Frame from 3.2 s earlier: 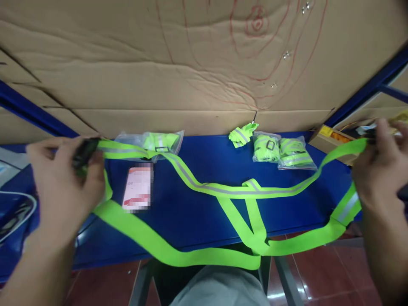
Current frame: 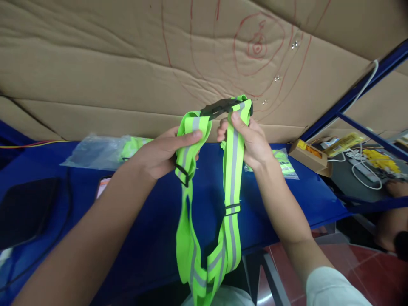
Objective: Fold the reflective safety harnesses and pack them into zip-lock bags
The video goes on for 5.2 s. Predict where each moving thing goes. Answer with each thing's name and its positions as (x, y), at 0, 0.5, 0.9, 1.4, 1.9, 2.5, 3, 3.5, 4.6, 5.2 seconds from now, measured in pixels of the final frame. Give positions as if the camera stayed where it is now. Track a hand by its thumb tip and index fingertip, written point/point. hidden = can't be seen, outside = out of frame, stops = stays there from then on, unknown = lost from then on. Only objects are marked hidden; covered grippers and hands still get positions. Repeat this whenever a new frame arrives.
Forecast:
neon green reflective safety harness: (212, 204) (213, 197) (208, 192) (212, 191) (208, 200) (207, 203) (213, 195) (216, 202) (208, 200) (217, 172)
left hand: (208, 134)/(206, 139) (221, 142)/(218, 147) (219, 158)/(215, 151) (230, 148)/(225, 133) (228, 164)/(222, 158) (227, 173)/(225, 157) (226, 163)/(236, 160) (242, 182)/(253, 177) (229, 171)/(235, 175) (232, 185)/(244, 167)
right hand: (229, 107)/(225, 122) (230, 104)/(227, 138) (235, 105)/(209, 119) (219, 122)/(223, 100) (216, 134)/(219, 143) (216, 129)/(216, 135) (205, 147)/(211, 123) unknown

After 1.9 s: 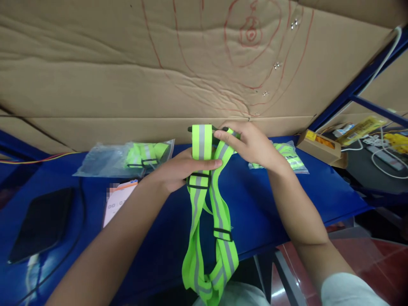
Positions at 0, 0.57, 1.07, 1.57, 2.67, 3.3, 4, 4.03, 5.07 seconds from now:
neon green reflective safety harness: (209, 204) (208, 207) (213, 199) (215, 207) (208, 205) (215, 175) (223, 161) (223, 161) (217, 167)
left hand: (227, 166)/(222, 158) (227, 175)/(225, 158) (223, 166)/(235, 161) (242, 185)/(254, 178) (228, 173)/(235, 177) (231, 188)/(243, 168) (227, 151)/(234, 160) (226, 151)/(235, 158) (217, 181)/(214, 182)
right hand: (212, 134)/(217, 143) (212, 130)/(213, 135) (201, 149)/(207, 123) unknown

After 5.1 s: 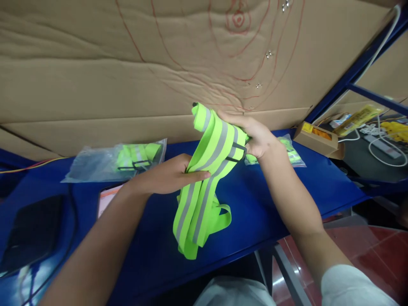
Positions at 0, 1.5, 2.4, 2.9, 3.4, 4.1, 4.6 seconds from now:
neon green reflective safety harness: (209, 166) (175, 185) (188, 161) (192, 150) (208, 124) (204, 131) (192, 149)
left hand: (210, 180)/(207, 181) (205, 157)/(212, 162) (211, 170)/(216, 174) (209, 179)/(218, 162) unknown

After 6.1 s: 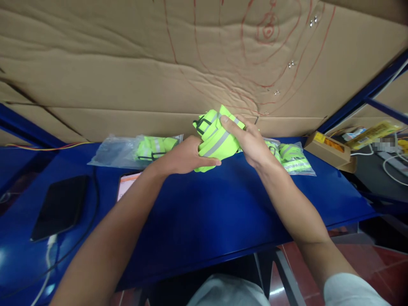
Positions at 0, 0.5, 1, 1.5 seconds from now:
neon green reflective safety harness: (217, 138) (208, 140) (211, 121) (206, 131)
left hand: (221, 162)/(216, 153) (219, 161)/(214, 142) (217, 137)/(210, 124) (215, 144)/(210, 125)
right hand: (224, 114)/(221, 124) (214, 122)/(210, 130) (212, 127)/(219, 117) (211, 139)/(209, 113)

